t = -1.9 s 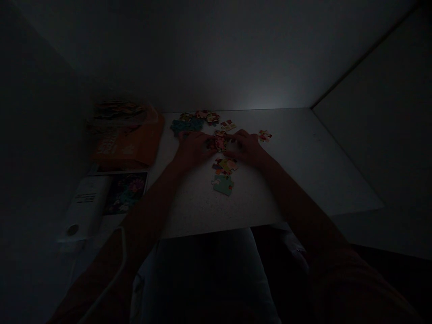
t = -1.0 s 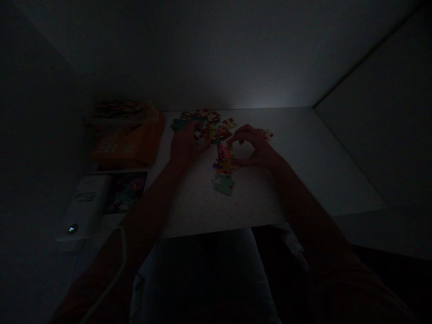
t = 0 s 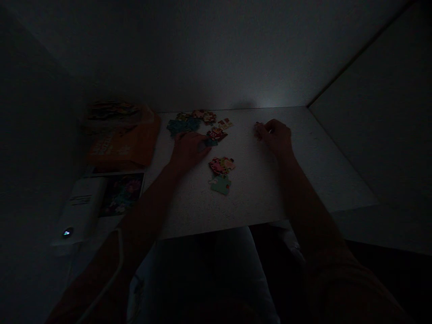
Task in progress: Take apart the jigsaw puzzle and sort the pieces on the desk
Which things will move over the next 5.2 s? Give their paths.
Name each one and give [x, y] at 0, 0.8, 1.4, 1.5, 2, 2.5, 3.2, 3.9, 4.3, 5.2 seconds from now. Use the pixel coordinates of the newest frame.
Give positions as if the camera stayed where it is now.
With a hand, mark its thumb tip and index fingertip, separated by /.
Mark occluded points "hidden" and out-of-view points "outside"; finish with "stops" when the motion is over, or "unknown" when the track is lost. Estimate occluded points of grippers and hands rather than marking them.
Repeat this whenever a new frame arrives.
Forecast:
pink and maroon puzzle piece: [211, 140] [215, 142] [212, 142] [212, 142] [213, 177] stops
red and white puzzle piece: [217, 133] [220, 135] [221, 134] [221, 134] [218, 134] [220, 140] [229, 127] [230, 131] [222, 166] hidden
brown and yellow puzzle piece: hidden hidden hidden hidden hidden [213, 142] [216, 142] [209, 135] [216, 136] [221, 165]
left hand: [209, 147]/[209, 138] [212, 150]/[212, 138] [204, 134]/[206, 138] [205, 132]/[206, 139] [209, 144]/[210, 143] [212, 148]/[211, 137] [212, 149]/[210, 139] [203, 133]/[201, 124] [209, 136]/[206, 128] [192, 138]/[182, 124]
right hand: [257, 125]/[262, 132] [225, 144]/[227, 136] [228, 141]/[226, 135] [228, 142]/[226, 136] [223, 147]/[220, 135] [224, 146]/[226, 134] [228, 141]/[238, 122] [234, 133]/[236, 124] [224, 142]/[225, 139] [223, 136]/[230, 126]

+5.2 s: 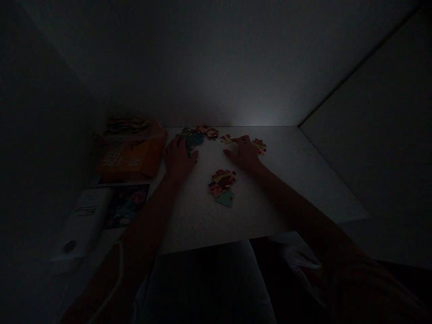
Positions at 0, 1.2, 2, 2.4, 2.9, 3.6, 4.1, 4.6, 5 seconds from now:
cream and pink puzzle piece: [227, 139] [220, 153] [227, 193] stops
yellow patterned puzzle piece: hidden [202, 146] [211, 149] [255, 142] hidden hidden [258, 147] stops
pale green puzzle piece: hidden hidden hidden hidden [198, 157] [203, 152] [208, 154] [213, 172] [213, 172]
left hand: [196, 152]/[187, 139] [196, 141]/[195, 146] [204, 146]/[204, 142] [201, 157]/[186, 143] [203, 164]/[196, 150] [203, 155]/[204, 150] [208, 158]/[208, 149] [196, 153]/[190, 141] [186, 139]/[189, 141]
right hand: [224, 150]/[230, 141] [219, 159]/[216, 149] [215, 150]/[217, 151] [258, 127]/[263, 133] [234, 138]/[241, 141] [228, 140]/[234, 145] [214, 154]/[217, 157] [218, 152]/[223, 154] [218, 151]/[221, 152]

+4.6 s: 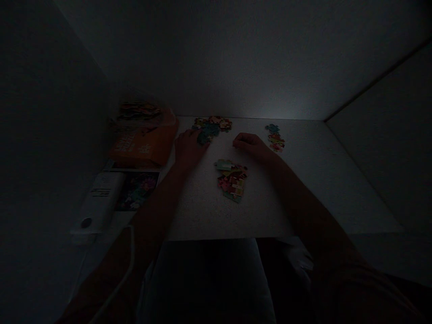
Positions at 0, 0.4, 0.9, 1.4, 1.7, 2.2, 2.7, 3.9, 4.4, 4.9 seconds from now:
red striped puzzle piece: hidden [201, 133] [215, 142] [225, 146] [227, 145] [230, 143] [227, 144] [230, 144] [275, 137] [278, 140]
green and yellow puzzle piece: hidden hidden hidden [217, 135] [215, 135] [214, 134] [213, 134] [218, 136] [222, 138] [232, 166]
left hand: [207, 144]/[202, 131] [197, 128]/[200, 131] [211, 126]/[210, 137] [226, 139]/[219, 139] [226, 138]/[219, 139] [223, 134]/[216, 136] [219, 133]/[216, 137] [225, 138]/[220, 141] [216, 128]/[213, 142] [212, 139]/[208, 131]

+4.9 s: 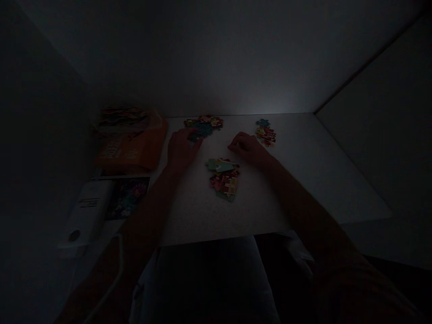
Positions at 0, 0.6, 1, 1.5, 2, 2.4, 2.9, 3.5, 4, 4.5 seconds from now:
orange striped and green puzzle piece: hidden hidden hidden [213, 135] [224, 136] [231, 127] [217, 161] [217, 161] hidden hidden
red and orange striped puzzle piece: hidden hidden hidden hidden [212, 136] [206, 127] [208, 129] [223, 147] [218, 155] [223, 158]
yellow-green striped puzzle piece: hidden hidden hidden [206, 146] [210, 146] [203, 139] [205, 140] [203, 136] stops
left hand: [202, 139]/[199, 131] [209, 136]/[201, 125] [195, 122]/[195, 122] [206, 132]/[205, 143] [212, 136]/[209, 145] [202, 127]/[198, 134] [206, 129]/[200, 133] [200, 128]/[198, 132] stops
right hand: [227, 148]/[232, 150] [227, 143]/[233, 146] [226, 141]/[233, 145] [235, 134]/[235, 138] [228, 140]/[231, 143] [235, 133]/[236, 137] [227, 142]/[230, 145] [227, 144]/[234, 150] [225, 161]/[224, 150] [229, 165]/[230, 155]

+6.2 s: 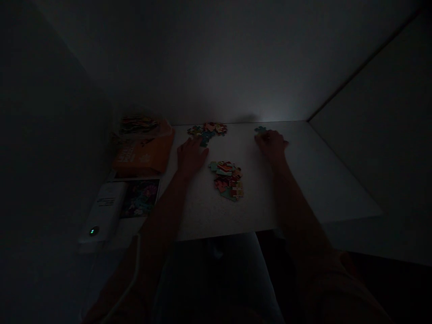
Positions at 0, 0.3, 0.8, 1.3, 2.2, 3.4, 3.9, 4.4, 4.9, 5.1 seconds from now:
yellow and red puzzle piece: [206, 139] [207, 147] [208, 150] [206, 148] [229, 140] [233, 140] [267, 138] stops
lime and orange puzzle piece: hidden hidden hidden hidden [212, 147] [208, 142] [220, 148] [274, 137] [284, 143] [284, 143]
left hand: [206, 150]/[203, 138] [210, 151]/[205, 140] [212, 155]/[203, 144] [209, 156]/[203, 145] [216, 154]/[217, 140] [204, 137]/[202, 137] [220, 147]/[214, 146] [204, 142]/[203, 143] [207, 132]/[206, 132] [209, 127]/[205, 129]
right hand: [255, 137]/[258, 140] [236, 145]/[237, 146] [237, 144]/[239, 146] [237, 144]/[238, 146] [228, 143]/[232, 145] [234, 137]/[241, 138] [225, 148]/[230, 146] [272, 131]/[281, 133] [239, 143]/[237, 143] [240, 142]/[238, 142]

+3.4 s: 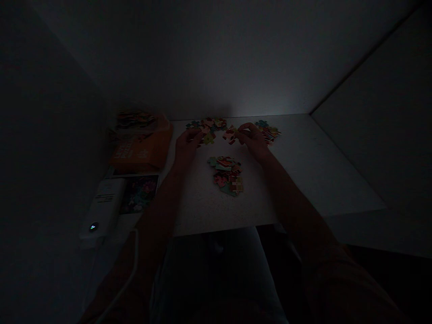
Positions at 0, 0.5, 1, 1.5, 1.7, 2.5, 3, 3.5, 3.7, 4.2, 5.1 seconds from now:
yellow and red puzzle piece: [232, 135] [267, 133] [267, 133] [267, 133] [267, 133] hidden hidden hidden hidden hidden hidden
lime and orange puzzle piece: [207, 137] [219, 143] [274, 131] [285, 137] [285, 137] [285, 137] [285, 137] [285, 137] [285, 137] [285, 137] hidden
salmon pink puzzle piece: hidden hidden hidden hidden hidden hidden [209, 142] [218, 143] [222, 139] [231, 132] [257, 118]
pink and red puzzle piece: hidden hidden hidden hidden hidden hidden [200, 133] [201, 134] [199, 132] [204, 132] [222, 156]
left hand: [202, 132]/[200, 132] [219, 142]/[213, 141] [203, 138]/[202, 138] [205, 127]/[205, 128] [208, 122]/[204, 124] [221, 139]/[214, 129] [210, 133]/[206, 137] [204, 129]/[201, 132] [193, 126]/[196, 129] [203, 130]/[199, 130] [210, 143]/[211, 137]
right hand: [233, 131]/[240, 132] [224, 143]/[229, 140] [272, 125]/[282, 127] [238, 138]/[237, 138] [239, 137]/[238, 137] [239, 137]/[236, 137] [231, 138]/[231, 140] [222, 141]/[222, 144] [228, 137]/[227, 141] [237, 133]/[236, 138] [258, 120]/[258, 131]

